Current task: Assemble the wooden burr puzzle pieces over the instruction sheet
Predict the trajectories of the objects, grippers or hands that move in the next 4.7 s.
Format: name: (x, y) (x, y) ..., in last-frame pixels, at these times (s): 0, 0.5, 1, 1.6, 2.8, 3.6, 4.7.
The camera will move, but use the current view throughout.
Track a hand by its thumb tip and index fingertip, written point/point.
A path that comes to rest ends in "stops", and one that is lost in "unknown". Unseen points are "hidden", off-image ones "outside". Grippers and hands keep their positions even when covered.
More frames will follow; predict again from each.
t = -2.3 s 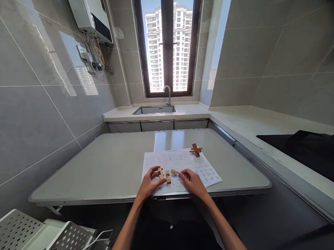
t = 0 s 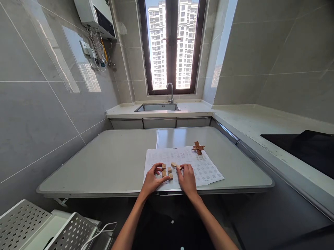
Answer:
notched wooden puzzle piece: (164, 170) (162, 168) (163, 169) (165, 171) (166, 171) (165, 172) (170, 179)
notched wooden puzzle piece: (170, 174) (170, 173) (171, 166) (167, 171) (166, 173) (167, 173) (169, 174)
left hand: (170, 177)/(164, 165) (167, 173)/(160, 162) (169, 176)/(163, 162) (172, 179)/(166, 165) (171, 179)/(167, 163) (169, 176)/(169, 170) (167, 173)/(169, 169)
right hand: (178, 167)/(179, 169) (168, 177)/(172, 174) (172, 172)/(172, 167) (173, 173)/(170, 167) (170, 175)/(170, 173) stops

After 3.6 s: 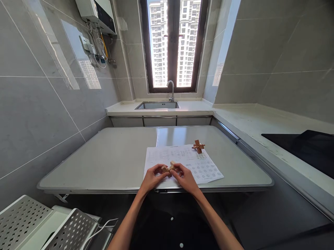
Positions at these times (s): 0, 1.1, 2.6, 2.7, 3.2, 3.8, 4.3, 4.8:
notched wooden puzzle piece: (165, 169) (170, 177) (167, 175) (167, 174) (167, 173) (167, 173) (168, 173) (169, 176)
left hand: (169, 173)/(169, 168) (167, 170)/(169, 166) (166, 169)/(167, 164) (165, 168)/(166, 163) (165, 167)/(166, 163) (165, 167)/(166, 163) (165, 167)/(167, 163) (167, 170)/(167, 165)
right hand: (171, 171)/(171, 168) (171, 172)/(170, 169) (181, 165)/(180, 164) (180, 165)/(181, 164) (178, 165)/(177, 163) (172, 172)/(174, 168) stops

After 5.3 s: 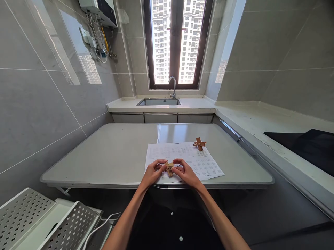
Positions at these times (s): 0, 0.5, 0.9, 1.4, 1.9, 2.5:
left hand: (167, 166)/(168, 163) (175, 177)/(172, 161) stops

